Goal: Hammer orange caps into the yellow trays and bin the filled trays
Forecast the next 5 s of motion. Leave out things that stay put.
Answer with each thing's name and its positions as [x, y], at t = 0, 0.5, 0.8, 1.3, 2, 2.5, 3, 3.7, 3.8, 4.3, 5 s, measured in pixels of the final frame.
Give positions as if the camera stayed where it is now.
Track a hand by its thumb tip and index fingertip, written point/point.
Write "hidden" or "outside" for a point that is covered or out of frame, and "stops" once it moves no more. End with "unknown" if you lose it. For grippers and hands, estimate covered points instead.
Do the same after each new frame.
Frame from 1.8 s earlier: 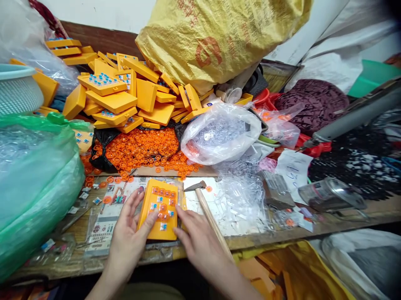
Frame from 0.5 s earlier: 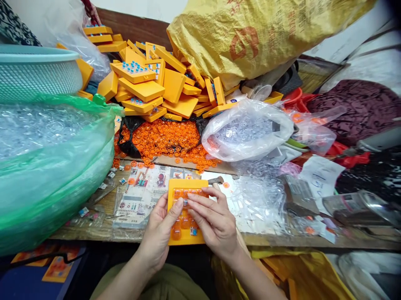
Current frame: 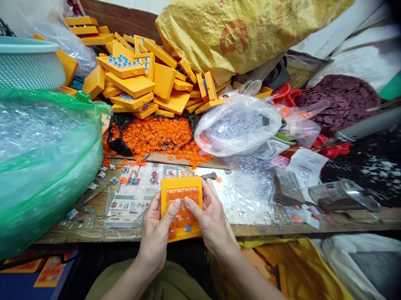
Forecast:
yellow plastic tray: [182, 208] [180, 206] [186, 207] [179, 199] [175, 200] [163, 210] [146, 222] [155, 214] [161, 214] [166, 219] [163, 213]
clear plastic cover strip: hidden hidden hidden [185, 219] [183, 219] [170, 229] [154, 244] hidden hidden hidden hidden
left hand: [178, 201]/[169, 187] [175, 193]/[169, 186] [178, 201]/[174, 187] [188, 227]/[169, 182] [182, 213]/[161, 186] [168, 223]/[149, 190] [145, 240]/[137, 201] [158, 229]/[149, 195] [166, 228]/[155, 195] [153, 212]/[156, 194] [149, 212]/[144, 193]
right hand: [184, 198]/[191, 177] [249, 160]/[243, 156] [251, 158]/[246, 157] [191, 220]/[189, 221] [203, 191]/[205, 190] [111, 124]/[98, 121] unknown

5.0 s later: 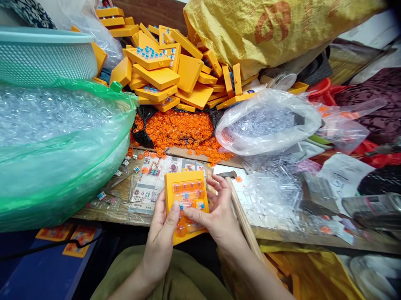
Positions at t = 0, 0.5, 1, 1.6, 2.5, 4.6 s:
yellow plastic tray: [187, 205] [185, 202] [183, 202] [186, 195] [185, 187] [138, 183]
left hand: [175, 202]/[166, 184] [173, 203]/[165, 185] [176, 206]/[170, 188] [175, 192]/[168, 178] [183, 188]/[168, 172] [154, 191]/[165, 181]
right hand: [186, 208]/[207, 178] [187, 211]/[185, 205] [186, 208]/[199, 198] [193, 179]/[203, 169] [211, 184]/[209, 180] unknown

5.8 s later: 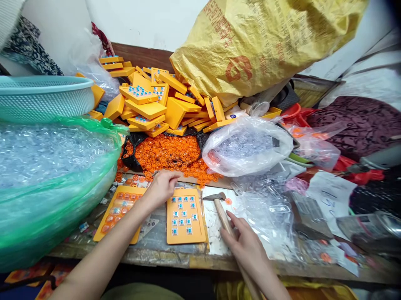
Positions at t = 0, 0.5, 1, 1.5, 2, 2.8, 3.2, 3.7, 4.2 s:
wooden-handled hammer: [228, 233] [214, 216] [215, 230] [211, 220] [211, 221] [209, 220] [215, 215] [228, 217] [228, 219]
left hand: [176, 180]/[181, 179] [172, 202]/[174, 196] [174, 201]/[177, 196] [176, 200]/[176, 200] [173, 200]/[176, 202] [173, 199]/[177, 199] [176, 195]/[177, 190] [184, 179]/[189, 182] [187, 179]/[190, 182]
right hand: [225, 228]/[226, 214] [205, 204]/[204, 191] [209, 223]/[201, 203] [205, 220]/[194, 197] [207, 222]/[192, 197] [205, 220]/[195, 197] [206, 214]/[203, 195] [217, 212]/[222, 197] [217, 215]/[223, 199]

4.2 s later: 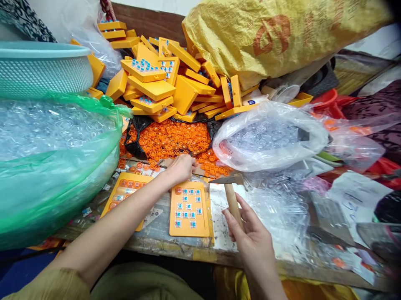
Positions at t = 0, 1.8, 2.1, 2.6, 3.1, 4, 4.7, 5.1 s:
wooden-handled hammer: [236, 215] [229, 217] [229, 218] [233, 217] [243, 216] [239, 220] [246, 222] [239, 227]
right hand: [226, 211]/[233, 193] [222, 213]/[224, 196] [221, 213]/[224, 197] [223, 219]/[222, 197] [232, 211]/[238, 194] [230, 220]/[230, 199] [237, 219]/[242, 203] [230, 225]/[231, 205]

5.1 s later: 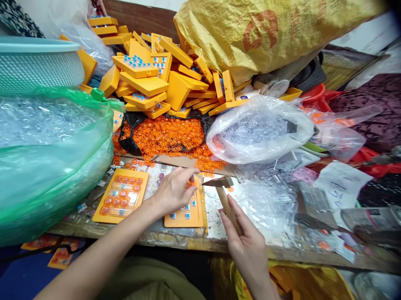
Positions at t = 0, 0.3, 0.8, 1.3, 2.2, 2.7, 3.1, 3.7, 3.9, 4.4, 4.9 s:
wooden-handled hammer: [231, 216] [231, 217] [223, 221] [242, 218] [219, 233] [240, 226] [227, 233] [214, 238] [226, 225] [229, 224] [226, 238]
left hand: [194, 183]/[199, 171] [193, 192]/[200, 180] [192, 194]/[198, 178] unknown
right hand: [223, 214]/[224, 196] [223, 219]/[222, 198] [222, 221]/[214, 198] [232, 216]/[238, 200] [214, 231]/[204, 209] [228, 222]/[233, 206] [217, 230]/[217, 210] [207, 236]/[201, 214] [216, 224]/[218, 205] [220, 223]/[224, 206] [219, 238]/[218, 217]

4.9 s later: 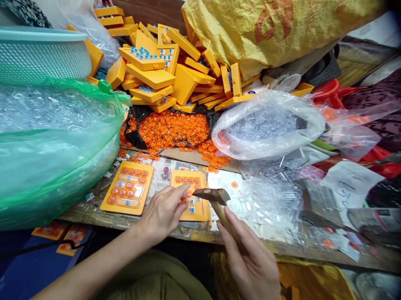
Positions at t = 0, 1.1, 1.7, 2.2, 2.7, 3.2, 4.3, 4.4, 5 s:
wooden-handled hammer: [231, 230] [246, 220] [229, 235] [227, 234] [241, 229] [230, 230] [225, 227] [227, 220] [220, 221]
left hand: [184, 204]/[191, 188] [196, 161]/[198, 166] [190, 202]/[201, 190] [189, 201]/[195, 183] [166, 170]/[169, 171] [163, 173]/[170, 176] [175, 211]/[175, 185] [175, 211]/[175, 185] [176, 184]/[171, 169]
right hand: [223, 230]/[224, 209] [237, 218]/[245, 203] [227, 234]/[221, 213] [223, 233]/[215, 211] [232, 227]/[235, 208] [223, 230]/[223, 211] [216, 222]/[215, 202] [218, 216]/[219, 197] [232, 193]/[220, 183]

